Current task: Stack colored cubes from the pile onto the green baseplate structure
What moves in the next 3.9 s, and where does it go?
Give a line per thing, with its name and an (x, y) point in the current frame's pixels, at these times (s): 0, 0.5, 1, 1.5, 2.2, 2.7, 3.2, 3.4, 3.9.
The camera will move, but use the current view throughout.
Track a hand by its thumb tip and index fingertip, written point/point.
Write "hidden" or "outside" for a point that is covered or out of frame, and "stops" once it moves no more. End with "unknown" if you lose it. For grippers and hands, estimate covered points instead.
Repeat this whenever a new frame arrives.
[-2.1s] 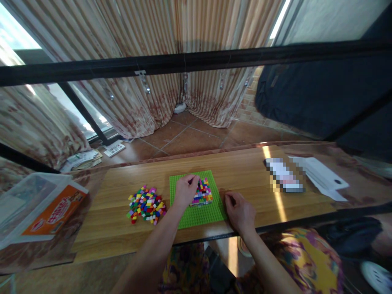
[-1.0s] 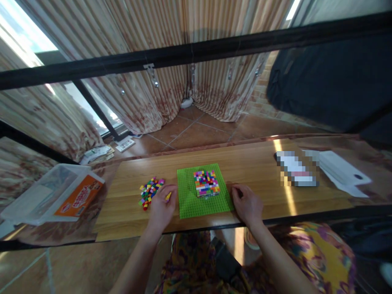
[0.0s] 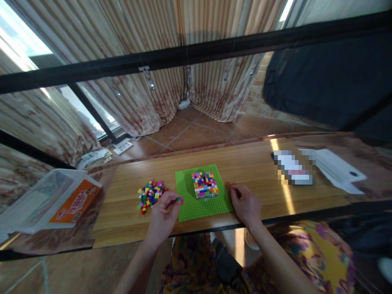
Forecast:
dark green cube: (179, 200) (192, 195) (187, 197) (185, 196) (199, 174) (197, 180) (198, 186) stops
left hand: (180, 202)/(180, 201) (189, 196)/(191, 195) (189, 199)/(186, 199) (187, 199)/(184, 197) (199, 176)/(200, 175) (197, 183)/(199, 181) (197, 189)/(199, 186) (197, 190)/(199, 188) (197, 192)/(200, 190)

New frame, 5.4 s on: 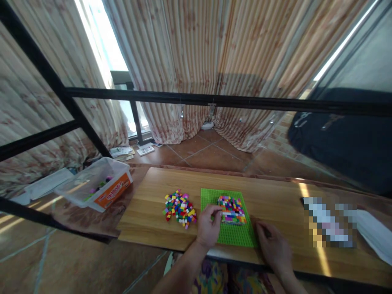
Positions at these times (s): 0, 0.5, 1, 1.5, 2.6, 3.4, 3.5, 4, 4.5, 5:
dark green cube: (222, 210) (219, 208) (217, 207) (216, 207) (225, 211) (231, 198) (231, 199) (230, 198) hidden hidden
left hand: (220, 212)/(223, 211) (217, 211)/(222, 211) (216, 210)/(219, 209) (216, 213)/(216, 207) (223, 217)/(225, 205) (225, 224)/(218, 201) (225, 225)/(218, 201) (226, 226)/(219, 202) stops
right hand: (258, 226)/(256, 225) (258, 227)/(253, 224) (257, 227)/(251, 224) (259, 225)/(252, 223) (228, 218)/(223, 214) (233, 200)/(230, 200) (234, 200)/(230, 200) (233, 200)/(228, 200) (238, 188)/(233, 190) (207, 185)/(212, 181)

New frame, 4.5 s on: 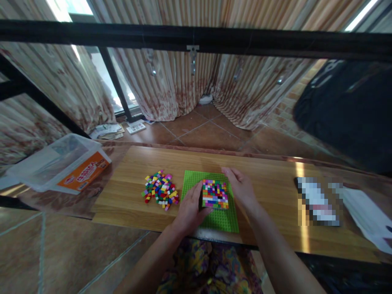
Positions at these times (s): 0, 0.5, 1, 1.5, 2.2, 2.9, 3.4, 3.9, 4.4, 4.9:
right hand: (225, 169)/(220, 171) (191, 166)/(198, 161) (200, 150)/(205, 147) (196, 161)/(202, 159) (199, 165)/(201, 170) (199, 164)/(201, 171) (211, 161)/(208, 160) (218, 195)/(224, 179) (218, 192)/(222, 180) (220, 191)/(220, 181)

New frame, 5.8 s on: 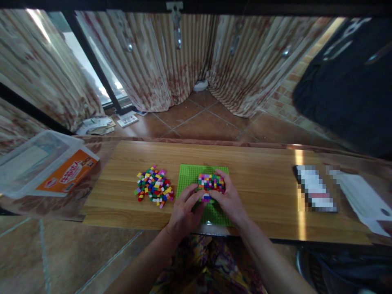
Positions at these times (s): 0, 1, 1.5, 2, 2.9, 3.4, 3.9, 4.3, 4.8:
red cube: hidden hidden (163, 194) (184, 192) (218, 176) (218, 176) (219, 176) hidden hidden
left hand: (203, 203)/(205, 193) (205, 207)/(207, 191) (197, 176)/(199, 177) (206, 200)/(211, 191) (203, 204)/(205, 185) stops
right hand: (210, 190)/(215, 171) (195, 192)/(192, 185) (155, 201)/(155, 206) (184, 193)/(180, 193) (219, 178)/(216, 177) (217, 178)/(215, 178) (219, 178)/(216, 176) (212, 168)/(209, 171) (212, 170)/(208, 173)

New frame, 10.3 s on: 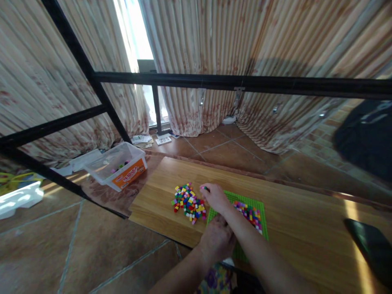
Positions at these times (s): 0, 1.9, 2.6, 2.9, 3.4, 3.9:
yellow cube: hidden hidden hidden (196, 192) (199, 188) (201, 186)
right hand: (202, 190)/(197, 191) (193, 202)/(188, 201) (194, 200)/(189, 198) (197, 193)/(194, 192) (199, 191)/(195, 191) (201, 188)/(197, 188)

